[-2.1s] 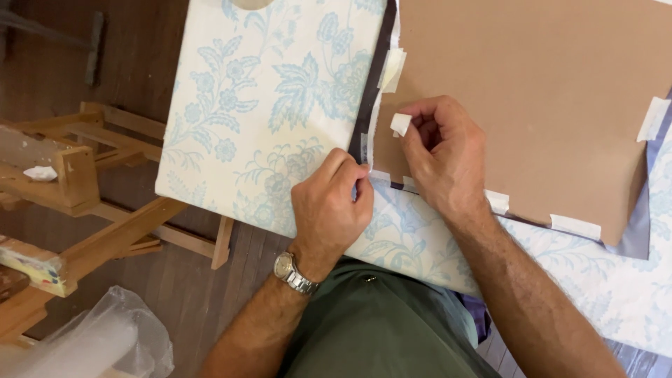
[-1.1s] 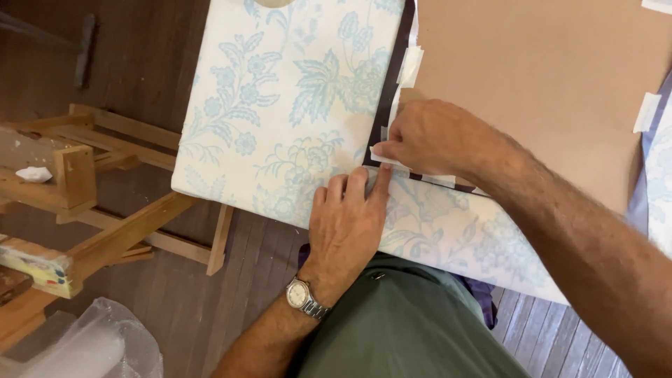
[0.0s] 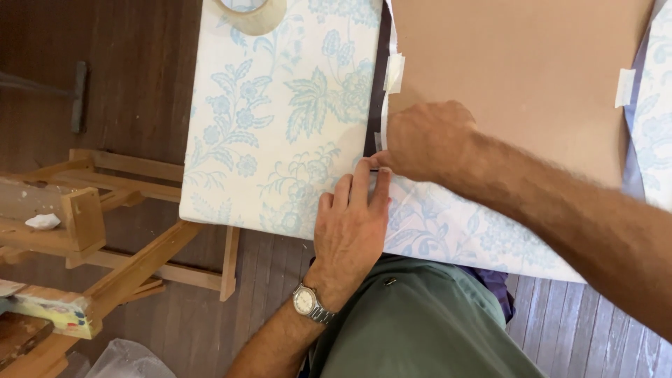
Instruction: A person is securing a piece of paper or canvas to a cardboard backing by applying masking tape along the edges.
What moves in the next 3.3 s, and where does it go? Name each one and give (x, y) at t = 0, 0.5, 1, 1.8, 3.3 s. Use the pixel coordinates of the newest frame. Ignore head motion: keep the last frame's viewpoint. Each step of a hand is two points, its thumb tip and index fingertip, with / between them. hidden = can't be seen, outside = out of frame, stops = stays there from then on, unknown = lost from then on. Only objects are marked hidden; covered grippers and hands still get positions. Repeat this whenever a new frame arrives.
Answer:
strip of masking tape: (386, 165) (395, 165) (398, 167) (403, 165) (403, 168)
left hand: (383, 193)/(383, 167) (387, 195)/(386, 170) (385, 201)/(385, 179) (396, 179)/(388, 161) (395, 186)/(391, 165)
right hand: (375, 160)/(411, 158) (389, 155)/(425, 161) (393, 158)/(423, 165) (405, 163)/(426, 172) (428, 164)/(442, 166)

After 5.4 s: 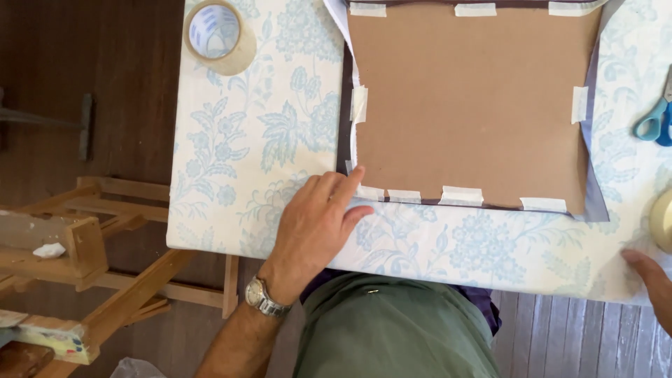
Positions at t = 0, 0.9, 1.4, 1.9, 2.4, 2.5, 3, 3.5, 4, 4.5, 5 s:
cream masking tape roll: (664, 220) (664, 220) (664, 220) (664, 220) (564, 181) (546, 178) (513, 224) (495, 229) (512, 300) (669, 214) (669, 214)
strip of masking tape: hidden hidden hidden hidden hidden hidden hidden (473, 239) (348, 131) (417, 184) (473, 236)
left hand: (373, 209)/(360, 169) (350, 141)/(348, 116) (343, 131)/(340, 110) (423, 64)/(420, 33) (544, 171)/(556, 126) (542, 168)/(559, 119) (494, 188)/(493, 196) (497, 242)/(476, 238) (335, 117)/(327, 121) (413, 179)/(394, 113) (391, 97)/(382, 45)
right hand: (628, 250)/(617, 248) (641, 232)/(655, 218) unknown

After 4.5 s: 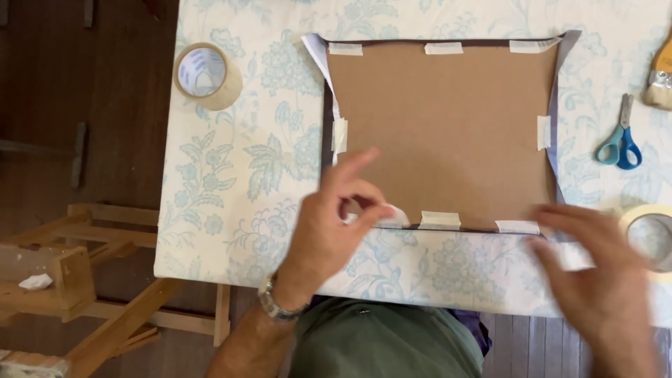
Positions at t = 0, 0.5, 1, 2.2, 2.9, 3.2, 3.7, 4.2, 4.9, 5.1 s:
cardboard backing wrapped in dark paper: (442, 134) (442, 134) (440, 139) (422, 122) (450, 113) (445, 120) stops
strip of masking tape: (395, 215) (454, 261) (490, 252) (491, 245) (641, 226) (627, 219) (362, 199) (343, 197) (344, 215) (357, 192)
left hand: (392, 210)/(371, 151) (368, 136)/(357, 90) (413, 38)/(419, 53) (437, 5)/(410, 14) (349, 112)/(350, 112) (315, 196)/(325, 173) (341, 231)/(347, 226) (341, 235)/(334, 241) (358, 242)/(349, 233) (349, 238)/(353, 236)
right hand: (530, 243)/(538, 220) (453, 266)/(449, 268) (480, 290)/(482, 253) (484, 282)/(487, 254) (609, 246)/(626, 229) (582, 247)/(619, 221) (382, 235)/(369, 189) (365, 234)/(346, 191) (360, 247)/(343, 210) (360, 233)/(355, 193)

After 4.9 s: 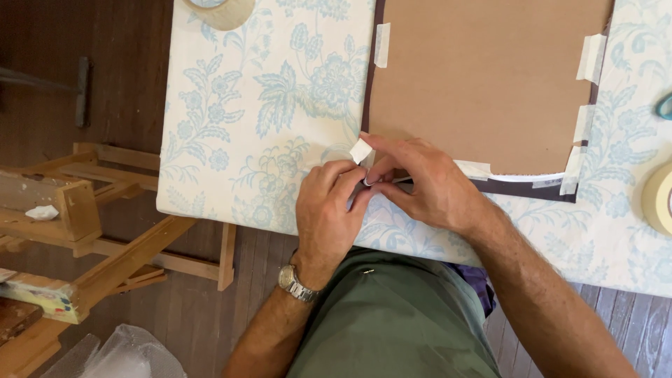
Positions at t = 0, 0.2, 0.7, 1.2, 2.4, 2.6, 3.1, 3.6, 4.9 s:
strip of masking tape: (360, 151) (377, 126) (350, 70) (369, 78) (375, 162) (374, 167) (372, 167) (376, 165) (366, 146)
left hand: (372, 186)/(364, 173) (363, 180)/(367, 177) (365, 174)/(374, 171) (362, 161)/(375, 160) (358, 158)/(370, 150) (359, 160)/(372, 152) (370, 167)/(377, 151) (369, 160)/(376, 154) (355, 142)/(363, 140)
right hand: (375, 188)/(361, 145) (377, 172)/(375, 127) (369, 111)/(358, 67) (374, 98)/(371, 82) (379, 167)/(382, 162) (374, 167)/(380, 164) (376, 165)/(378, 156) (371, 173)/(411, 115) (393, 157)/(379, 121)

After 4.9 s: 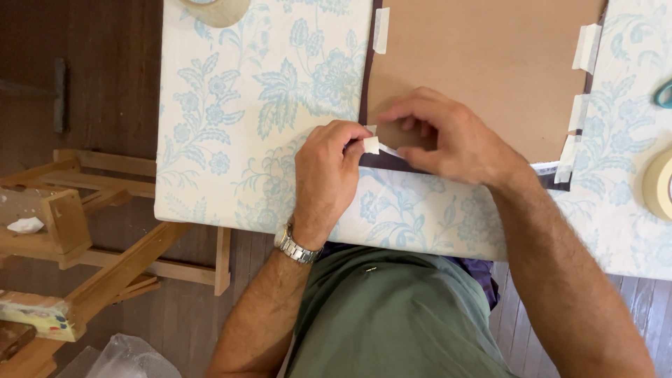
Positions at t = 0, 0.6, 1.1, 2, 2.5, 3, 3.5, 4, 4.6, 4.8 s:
left hand: (359, 141)/(368, 139) (360, 139)/(366, 141) (364, 136)/(365, 140) (365, 139)/(350, 110) (363, 137)/(352, 107) (359, 129)/(350, 106) (365, 133)/(355, 112) (366, 131)/(360, 129) stops
right hand: (400, 155)/(384, 119) (402, 116)/(377, 101) (401, 125)/(374, 114) (371, 124)/(376, 118) (372, 123)/(373, 116) (370, 126)/(367, 123) (371, 125)/(372, 121) (368, 119)/(369, 112) (374, 125)/(374, 117) (377, 134)/(378, 121)

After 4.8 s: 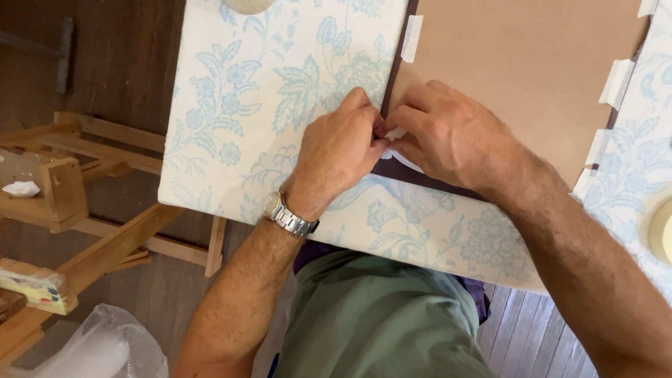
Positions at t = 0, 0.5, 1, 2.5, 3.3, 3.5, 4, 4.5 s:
small torn piece of masking tape: hidden hidden (447, 90) (429, 72) (450, 157) (449, 163) (430, 180) hidden
left hand: (384, 144)/(376, 138) (385, 143)/(379, 140) (383, 132)/(382, 140) (398, 149)/(378, 97) (450, 160)/(447, 163) (445, 171)/(436, 177) (429, 176)/(399, 175) (424, 173)/(398, 169)
right hand: (394, 144)/(398, 131) (397, 130)/(408, 139) (440, 116)/(443, 89) (425, 128)/(431, 65) (505, 170)/(451, 154) (497, 165)/(461, 155) (480, 154)/(483, 137) (481, 155)/(484, 138)

